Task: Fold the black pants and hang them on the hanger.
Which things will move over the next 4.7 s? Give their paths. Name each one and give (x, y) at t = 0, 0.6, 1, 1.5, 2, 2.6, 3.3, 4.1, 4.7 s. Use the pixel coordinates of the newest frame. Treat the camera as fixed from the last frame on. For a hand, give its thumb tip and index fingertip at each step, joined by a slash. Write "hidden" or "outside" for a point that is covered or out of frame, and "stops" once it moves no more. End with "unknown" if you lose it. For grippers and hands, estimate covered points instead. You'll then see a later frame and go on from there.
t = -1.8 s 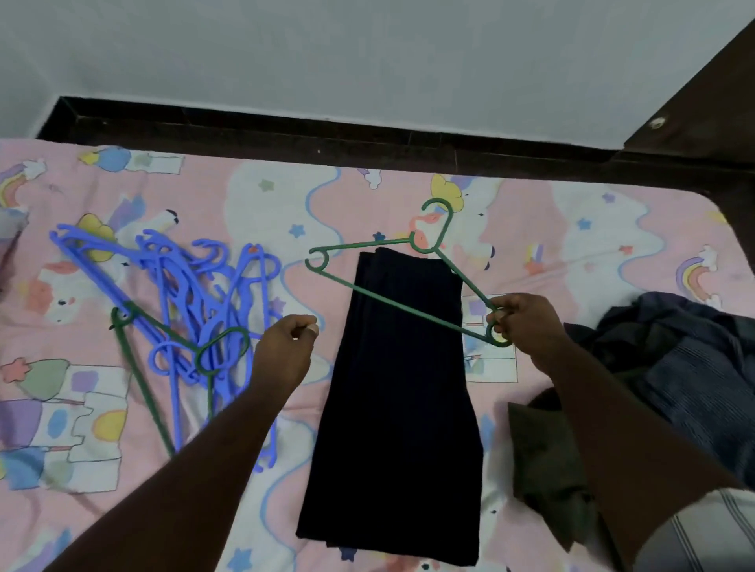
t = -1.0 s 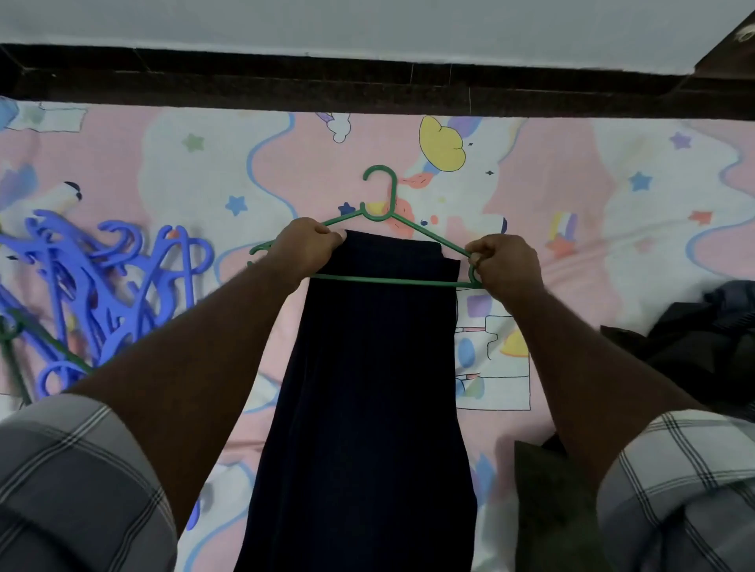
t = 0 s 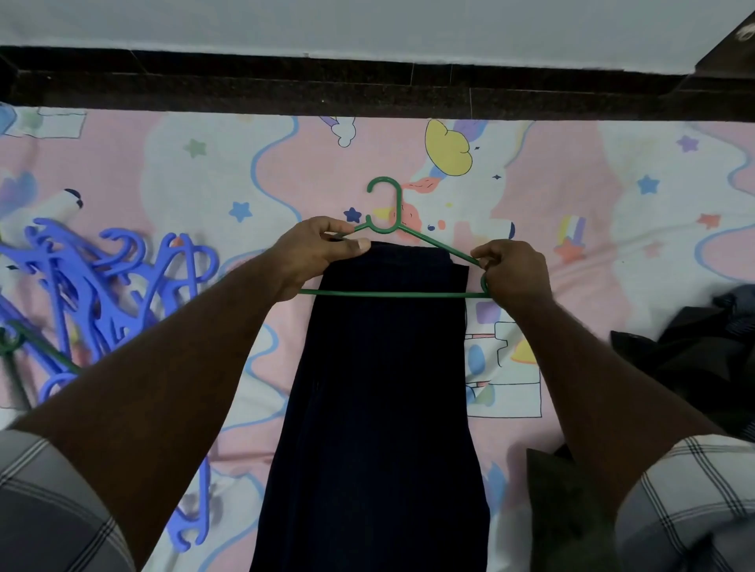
green plastic hanger: (386, 231) (387, 236) (391, 239) (393, 241) (390, 241) (398, 287) stops
black pants: (382, 419) (382, 422) (385, 422) (385, 420) (381, 426) (374, 477) (369, 504) outside outside
left hand: (368, 245)/(355, 234) (297, 209)/(331, 237) (302, 213)/(336, 246) (286, 213)/(333, 248) (334, 258)/(343, 258) (373, 351)/(343, 290) (341, 355)/(351, 323) outside outside
right hand: (493, 264)/(474, 255) (464, 254)/(459, 259) (477, 250)/(469, 259) (472, 232)/(445, 255) (439, 274)/(435, 252) (441, 326)/(431, 302) (442, 372)/(421, 347) outside outside

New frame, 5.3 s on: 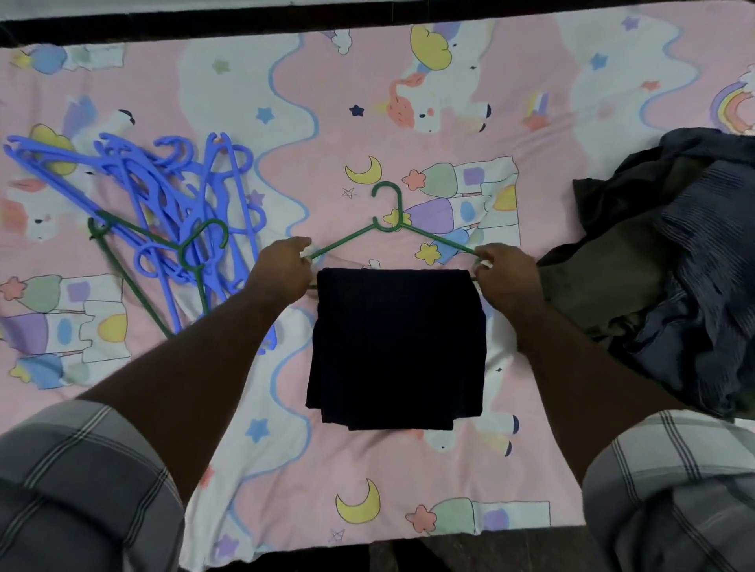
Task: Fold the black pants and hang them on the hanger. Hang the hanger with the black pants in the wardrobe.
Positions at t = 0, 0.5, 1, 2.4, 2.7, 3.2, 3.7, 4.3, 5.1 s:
green plastic hanger: (389, 229) (391, 223) (402, 170) hidden hidden hidden hidden hidden hidden
black pants: (398, 347) (398, 346) (399, 311) hidden hidden hidden hidden hidden hidden
left hand: (303, 257)/(303, 238) (308, 253)/(313, 245) (287, 209)/(293, 201) unknown
right hand: (484, 264)/(480, 251) (483, 251)/(478, 244) (533, 214)/(519, 206) unknown

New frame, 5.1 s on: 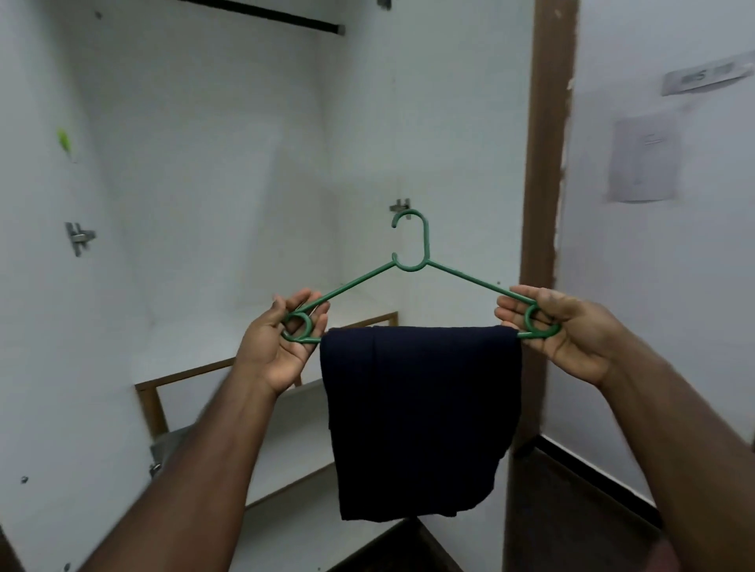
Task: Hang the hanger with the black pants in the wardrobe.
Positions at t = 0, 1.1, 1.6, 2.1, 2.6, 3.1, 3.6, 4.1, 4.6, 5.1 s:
green plastic hanger: (412, 269) (333, 217) (329, 187) (328, 157) (328, 124) (326, 85) (331, 53) stops
black pants: (420, 419) (341, 308) (339, 272) (337, 236) (336, 203) (334, 168) (343, 126) (343, 123) (351, 125) (334, 123)
left hand: (280, 295)/(311, 295) (263, 238)/(269, 233) (256, 206)/(267, 209) (260, 178)/(274, 183) (263, 153)/(276, 157) (267, 120)/(281, 123) (274, 102)/(290, 105) (274, 105)/(291, 108) (276, 110)/(294, 113) (307, 139)/(294, 124)
right hand: (538, 298)/(510, 294) (400, 229)/(388, 227) (383, 198)/(374, 196) (373, 170)/(366, 168) (367, 137)/(358, 137) (363, 99)/(354, 100) (364, 62)/(356, 64) (360, 58)/(352, 58) (358, 59)/(361, 60) (328, 135)/(332, 109)

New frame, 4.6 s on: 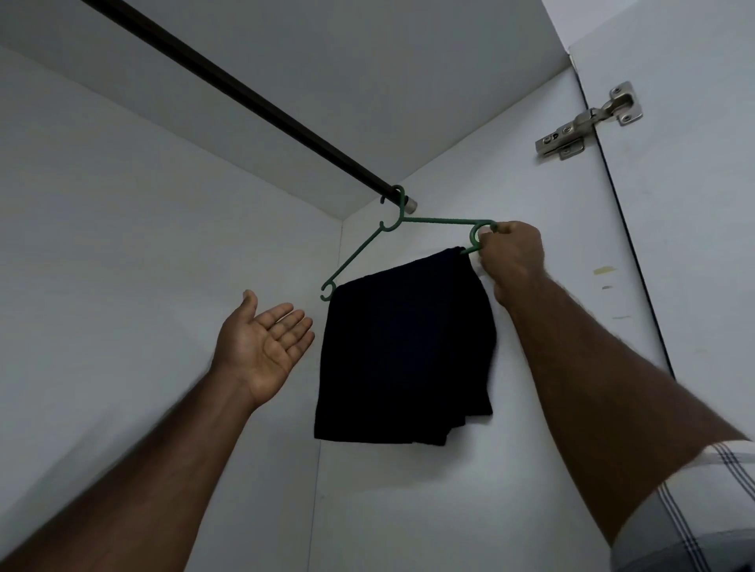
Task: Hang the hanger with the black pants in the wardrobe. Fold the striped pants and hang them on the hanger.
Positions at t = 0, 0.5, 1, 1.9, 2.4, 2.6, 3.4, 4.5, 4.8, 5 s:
left hand: (257, 290)/(296, 307) (341, 379)/(305, 328) (448, 473)/(379, 353) unknown
right hand: (479, 228)/(480, 232) (419, 375)/(443, 306) (490, 465)/(507, 339) unknown

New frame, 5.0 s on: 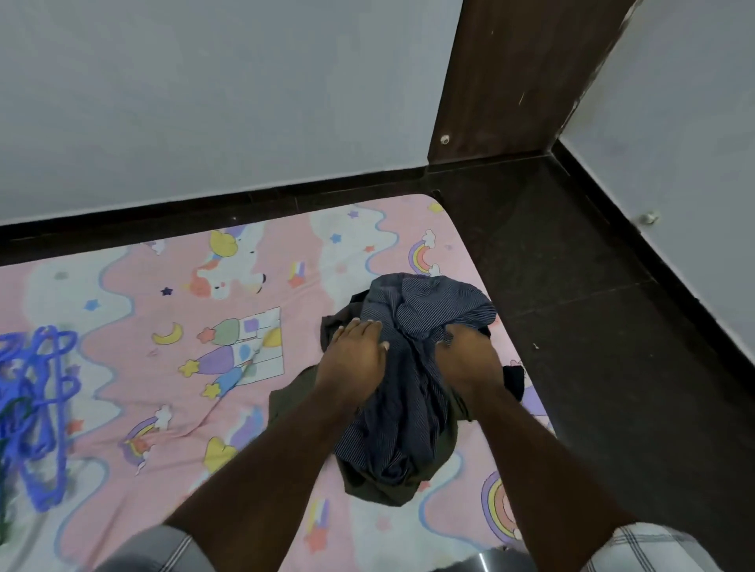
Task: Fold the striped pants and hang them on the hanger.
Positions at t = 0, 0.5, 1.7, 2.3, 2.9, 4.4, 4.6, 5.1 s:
navy striped pants: (407, 366) (417, 369) (399, 353) (7, 462) hidden outside outside outside
left hand: (382, 341)/(375, 318) (450, 281)/(449, 270) (406, 213)/(407, 217) outside unknown
right hand: (443, 343)/(448, 334) (502, 287)/(501, 285) (438, 260)/(433, 249) (60, 217)/(47, 202) outside outside outside outside

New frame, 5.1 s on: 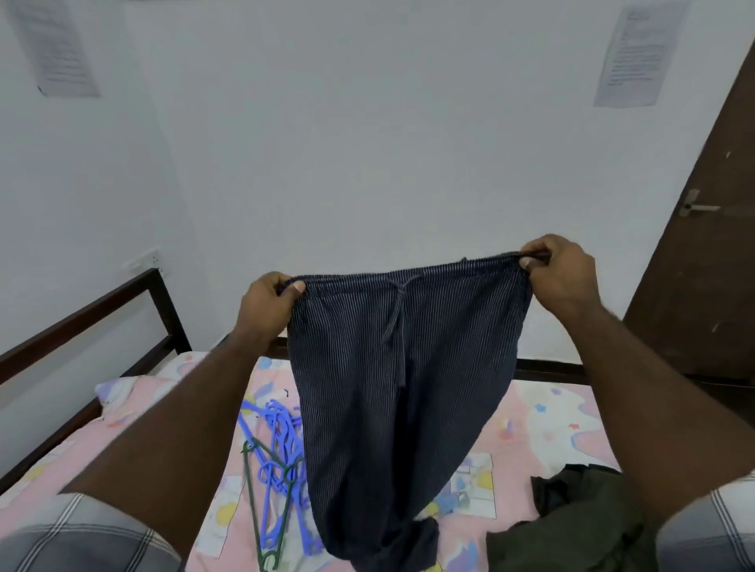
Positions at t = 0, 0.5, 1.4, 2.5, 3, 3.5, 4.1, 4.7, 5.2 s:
navy striped pants: (399, 395) (417, 332) (409, 343) (403, 325) (391, 336) (391, 359) (389, 365) (381, 339) (390, 350)
left hand: (302, 284)/(298, 294) (300, 205)/(306, 201) (294, 204)/(300, 199) (289, 187)/(294, 181) (319, 213)/(318, 209) (372, 238)/(377, 231) (407, 236)/(402, 225) (368, 224)/(386, 200) (349, 233)/(364, 210)
right hand: (527, 260)/(522, 254) (576, 194)/(564, 169) (566, 205)/(563, 188) (552, 171)/(551, 164) (494, 214)/(497, 208) (434, 242)/(440, 236) (405, 232)/(405, 223) (428, 272)/(444, 235) (441, 260)/(438, 245)

